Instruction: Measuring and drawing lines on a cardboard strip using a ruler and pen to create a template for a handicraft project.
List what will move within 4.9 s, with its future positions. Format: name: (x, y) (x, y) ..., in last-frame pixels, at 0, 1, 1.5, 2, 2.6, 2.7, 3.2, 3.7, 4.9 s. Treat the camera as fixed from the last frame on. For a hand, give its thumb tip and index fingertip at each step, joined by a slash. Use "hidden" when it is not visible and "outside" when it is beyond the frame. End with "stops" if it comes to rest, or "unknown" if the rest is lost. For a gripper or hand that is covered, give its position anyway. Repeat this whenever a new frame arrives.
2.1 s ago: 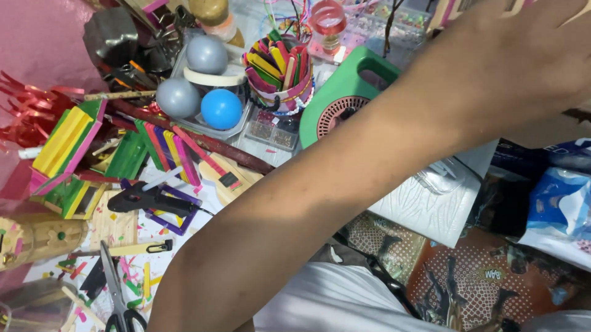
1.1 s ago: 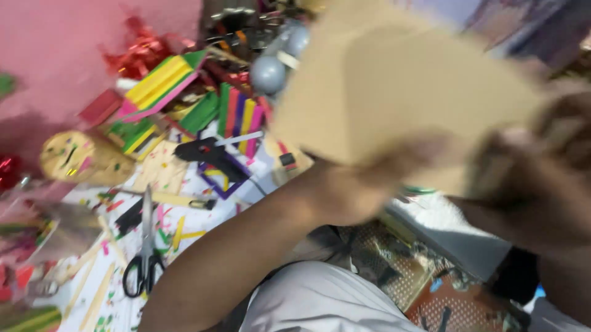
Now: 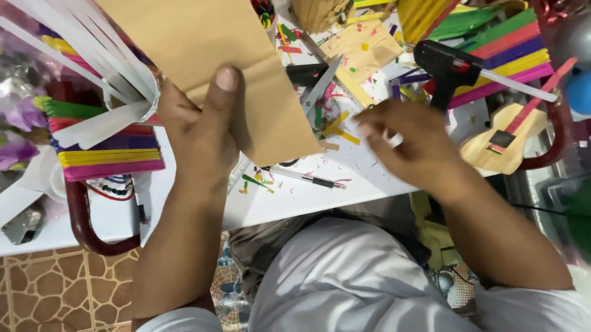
brown cardboard strip: (217, 55) (269, 67) (224, 71) (169, 99) (282, 74) (289, 61) (305, 58) (306, 81) (292, 122)
black-handled scissors: (309, 103) (309, 103) (333, 108) (323, 107) (361, 113) (369, 104) (377, 97) (377, 87) (366, 87)
left hand: (225, 75)/(207, 38) (266, 105)/(275, 81) (207, 86)/(208, 56) (164, 112)/(208, 78) (252, 68)/(264, 57) (263, 63)/(266, 44) (285, 75)/(278, 46) (302, 94)/(291, 54) (274, 96)/(281, 84)
right hand: (368, 129)/(356, 123) (335, 152)/(344, 155) (348, 145)/(358, 140) (351, 143)/(344, 110) (371, 168)/(361, 130) (367, 157)/(359, 120) (375, 167)/(360, 120) (361, 140)/(365, 108) (369, 106)/(378, 88)

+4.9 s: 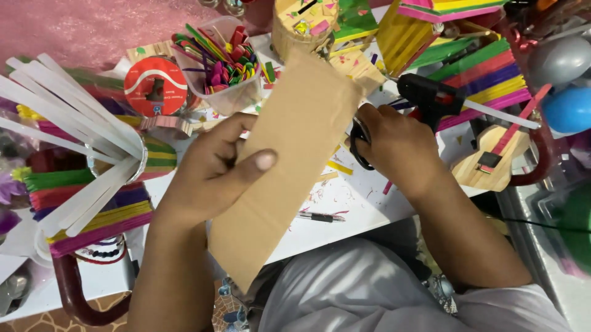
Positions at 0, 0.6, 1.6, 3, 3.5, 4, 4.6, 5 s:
brown cardboard strip: (286, 166) (315, 152) (315, 168) (319, 154) (289, 141) (234, 141) (219, 139) (216, 132)
clear pen with black grip: (314, 216) (314, 216) (314, 216) (314, 216) (309, 215) (290, 157) (315, 91) (315, 91)
left hand: (269, 156)/(274, 138) (355, 180)/(367, 176) outside (342, 187)/(316, 154) (284, 200)/(272, 145) (226, 218)/(219, 146) (217, 219)/(206, 143) (216, 223)/(209, 145)
right hand: (360, 138)/(367, 120) (576, 168)/(574, 174) outside (570, 197)/(568, 193) (357, 218)/(353, 208) (306, 155)/(310, 161) (317, 167)/(312, 163) (279, 184)/(278, 145)

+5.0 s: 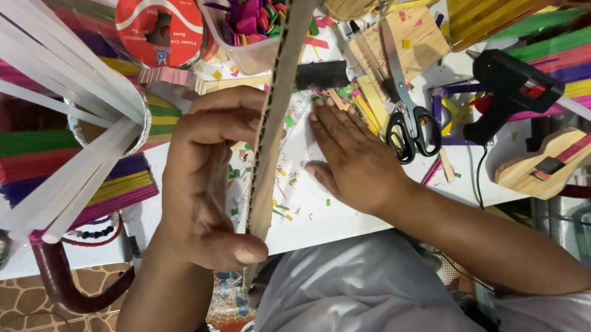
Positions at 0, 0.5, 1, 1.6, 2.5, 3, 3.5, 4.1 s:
brown cardboard strip: (274, 124) (284, 122) (279, 118) (350, 99) (329, 141) (322, 87) (375, 90) (353, 80)
left hand: (258, 248)/(248, 131) (263, 238)/(254, 131) (261, 226)/(250, 125) (348, 196)/(311, 116) (275, 149)/(285, 141) (271, 159)/(111, 70) (356, 114)/(349, 67) (335, 107)/(318, 55)
right hand: (304, 167)/(307, 120) (304, 158)/(307, 110) (298, 165)/(288, 128) (377, 170)/(356, 154) (397, 130)/(388, 117) (426, 154)/(420, 141) (391, 186)/(415, 120) (362, 189)/(391, 116)

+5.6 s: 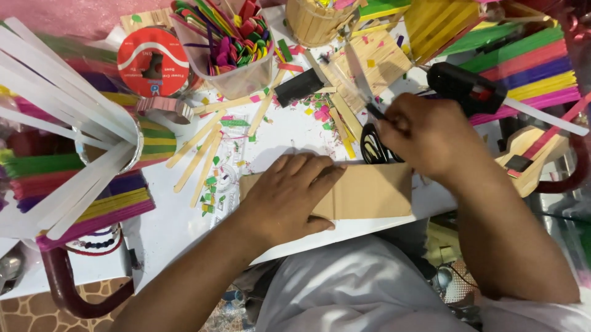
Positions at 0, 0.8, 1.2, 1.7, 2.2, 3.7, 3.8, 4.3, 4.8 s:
brown cardboard strip: (332, 192) (331, 205) (331, 205) (331, 205) (331, 205) (315, 177) (313, 179) (314, 177) (321, 182)
black-handled scissors: (368, 101) (369, 106) (373, 112) (397, 130) (390, 72) (366, 87) stops
clear pen with black grip: (365, 100) (375, 169) (380, 174) (439, 194) (369, 158) (385, 201) (383, 201) (394, 208) (395, 208)
yellow utility knife: (342, 111) (341, 139) (325, 130) (313, 104) stops
craft stick with black sandpaper: (298, 88) (276, 99) (280, 83) (278, 84) hidden (276, 100) stops
left hand: (331, 228)/(342, 168) (329, 128)/(337, 122) (311, 108)/(313, 108) (311, 113)/(315, 117) (316, 104)/(318, 110) (282, 212)/(285, 166) (278, 211)/(285, 165) (271, 220)/(272, 164) (306, 185)/(311, 154)
right hand: (385, 123)/(396, 122) (371, 141)/(387, 121) (377, 148)/(388, 125) (405, 166)/(408, 134) (377, 115)/(399, 101) (362, 203)/(367, 168) (356, 208)/(366, 169) (363, 208)/(368, 172) (378, 203)/(368, 175)

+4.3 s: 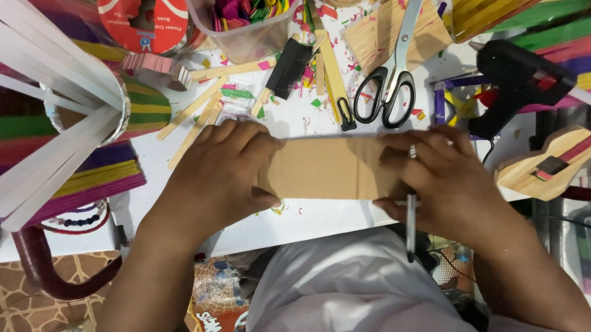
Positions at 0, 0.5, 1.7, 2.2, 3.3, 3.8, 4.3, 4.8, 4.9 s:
brown cardboard strip: (331, 168) (337, 172) (334, 162) (344, 144) (336, 138) (339, 151) (346, 154) (358, 159) (358, 159)
black-handled scissors: (396, 63) (396, 63) (388, 50) (387, 58) stops
clear pen with black grip: (411, 205) (411, 203) (394, 191) (409, 173) (385, 174) (498, 189) (492, 169) (480, 154) (477, 148)
black hot glue gun: (520, 80) (520, 80) (520, 80) (520, 80) (520, 80) (520, 80) (516, 84) (512, 75) (503, 69)
yellow utility knife: (333, 78) (333, 78) (315, 32) (316, 54) stops
craft stick with black sandpaper: (288, 68) (288, 68) (295, 48) (286, 62) stops
left hand: (273, 206)/(279, 145) (315, 172)/(324, 137) (333, 89)/(352, 76) (281, 186)/(287, 140) (277, 168)/(278, 152) (281, 194)/(287, 142) (335, 192)/(339, 163) (432, 116)/(438, 117) (428, 111)/(432, 115)
right hand: (376, 201)/(387, 163) (391, 196)/(385, 166) (370, 183)/(368, 152) (396, 161)/(385, 140) (327, 162)/(322, 148) (493, 137)/(500, 139) (479, 126)/(515, 131) (472, 117)/(502, 119) (467, 115)/(496, 115)

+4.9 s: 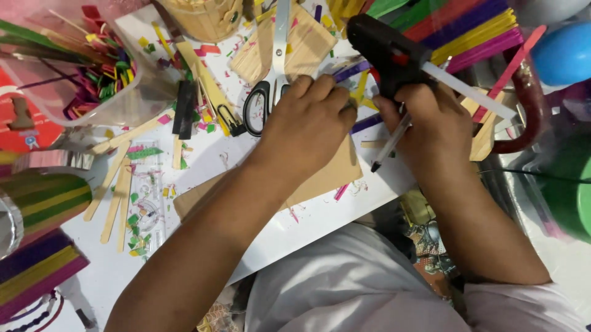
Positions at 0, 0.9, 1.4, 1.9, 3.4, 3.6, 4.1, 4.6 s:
brown cardboard strip: (275, 184) (275, 184) (275, 184) (275, 184) (246, 190) (253, 213) (257, 185) (326, 77)
black-handled scissors: (277, 72) (277, 72) (277, 72) (270, 61) (191, 113) stops
clear pen with black grip: (400, 132) (401, 128) (400, 163) (418, 163) (365, 193) (379, 212) (363, 168) (426, 172)
black hot glue gun: (389, 55) (383, 45) (382, 52) (382, 52) (382, 52) (382, 52) (382, 52) hidden
purple craft-stick frame: (360, 95) (366, 82) (361, 83) (361, 83) (361, 83) (361, 83) (361, 83) hidden
left hand: (337, 113)/(343, 115) (352, 102)/(358, 103) (283, 143)/(290, 129) (279, 129)/(277, 126) (199, 215)/(200, 211) (200, 247)/(197, 247) (200, 209)/(199, 198) (257, 274)/(246, 284)
right hand: (382, 102)/(404, 97) (395, 92)/(408, 92) (374, 137)/(380, 126) (396, 133)/(400, 128) (337, 186)/(323, 161) (346, 200)/(320, 187) (342, 160)/(325, 147) (376, 145)/(389, 102)

